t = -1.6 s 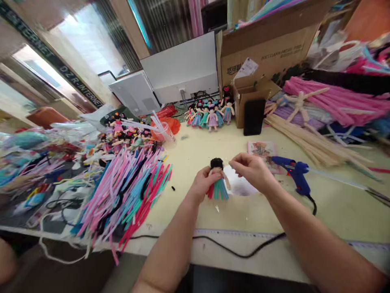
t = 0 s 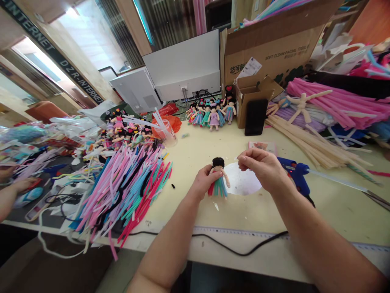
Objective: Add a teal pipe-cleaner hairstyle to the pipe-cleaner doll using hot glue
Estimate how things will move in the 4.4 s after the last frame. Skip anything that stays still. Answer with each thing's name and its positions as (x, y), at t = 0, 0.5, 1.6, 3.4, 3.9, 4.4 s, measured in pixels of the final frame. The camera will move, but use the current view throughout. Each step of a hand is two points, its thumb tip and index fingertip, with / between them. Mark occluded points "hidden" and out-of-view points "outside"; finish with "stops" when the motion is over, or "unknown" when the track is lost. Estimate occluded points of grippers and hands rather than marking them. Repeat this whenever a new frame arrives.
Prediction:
pipe-cleaner doll with black hair and a pink and teal skirt: (218, 177) (220, 176) (211, 171) (206, 177) (205, 178) (200, 178)
left hand: (223, 172)/(220, 171) (224, 173)/(221, 173) (216, 166)/(214, 164) (207, 171)/(201, 161) (204, 171)/(200, 161) (198, 169)/(195, 162)
right hand: (238, 157)/(241, 161) (226, 169)/(231, 169) (253, 156)/(256, 165) (253, 63)/(264, 71) (273, 40)/(267, 51) unknown

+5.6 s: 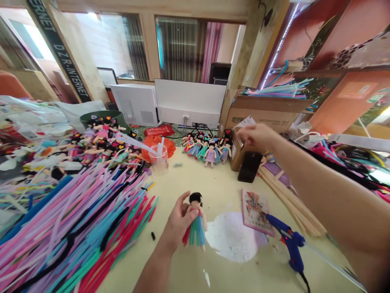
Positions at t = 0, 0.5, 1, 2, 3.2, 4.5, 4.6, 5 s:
pipe-cleaner doll with black hair and a pink and teal skirt: (196, 218) (201, 235) (198, 237) stops
left hand: (198, 208)/(190, 193) (201, 228)/(197, 205) (197, 214)/(192, 205) (211, 203)/(213, 204) outside (132, 229)/(143, 215) (137, 228)/(146, 215) (157, 227)/(158, 222)
right hand: (232, 150)/(232, 149) (247, 130)/(250, 133) unknown

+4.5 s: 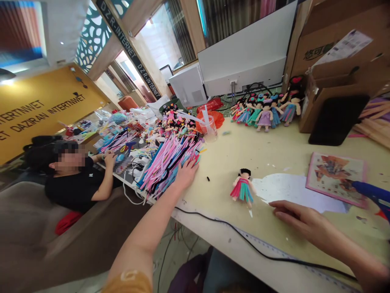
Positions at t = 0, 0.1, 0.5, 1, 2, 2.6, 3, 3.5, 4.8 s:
pipe-cleaner doll with black hair and a pink and teal skirt: (243, 186) (243, 186) (243, 186) (243, 186) (243, 186) (242, 185) (242, 185) (262, 187) (275, 195)
left hand: (194, 172)/(200, 166) (196, 172)/(201, 166) (208, 172)/(210, 171) (207, 178)/(206, 180) (199, 171)/(201, 172) (243, 179)/(233, 182) (244, 184)/(238, 177) (262, 190)/(253, 177) (276, 199)/(266, 191)
right hand: (275, 212)/(268, 208) (275, 211)/(269, 207) (275, 209)/(270, 205) (275, 210)/(270, 205) (277, 208)/(269, 204) (278, 208)/(269, 204) (279, 209)/(268, 205) (277, 203)/(270, 198) (279, 201)/(277, 202)

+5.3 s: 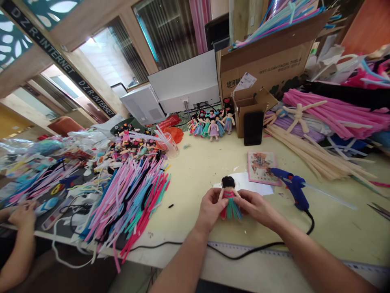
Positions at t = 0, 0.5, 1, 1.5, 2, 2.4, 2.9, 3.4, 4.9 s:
left hand: (229, 199)/(225, 194) (229, 200)/(225, 195) (230, 201)/(226, 195) (230, 202)/(227, 195) (227, 198)/(227, 194) (227, 199)/(224, 193) (229, 200)/(227, 199) (218, 197)/(220, 191) (128, 202)/(130, 197)
right hand: (233, 198)/(237, 205) (234, 196)/(242, 204) (234, 196)/(243, 203) (233, 197)/(242, 204) (234, 195)/(241, 200) (234, 197)/(238, 200) (235, 200)/(237, 200) (237, 194)/(239, 196) unknown

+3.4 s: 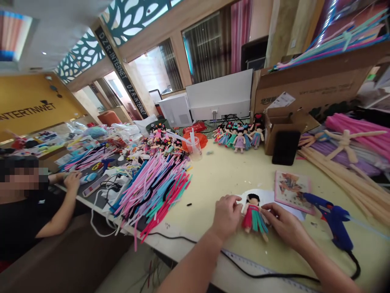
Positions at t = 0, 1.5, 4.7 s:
left hand: (239, 206)/(242, 201) (158, 188)/(159, 184) (192, 196)/(193, 202)

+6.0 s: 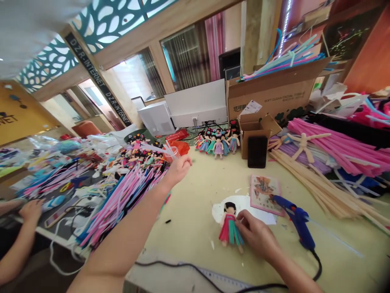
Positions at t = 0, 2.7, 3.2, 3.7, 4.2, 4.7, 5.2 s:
left hand: (188, 164)/(191, 166) (127, 208)/(127, 213) (149, 206)/(152, 206) (159, 197)/(156, 200) (150, 195)/(150, 193) (148, 195)/(149, 190) (150, 201)/(154, 195)

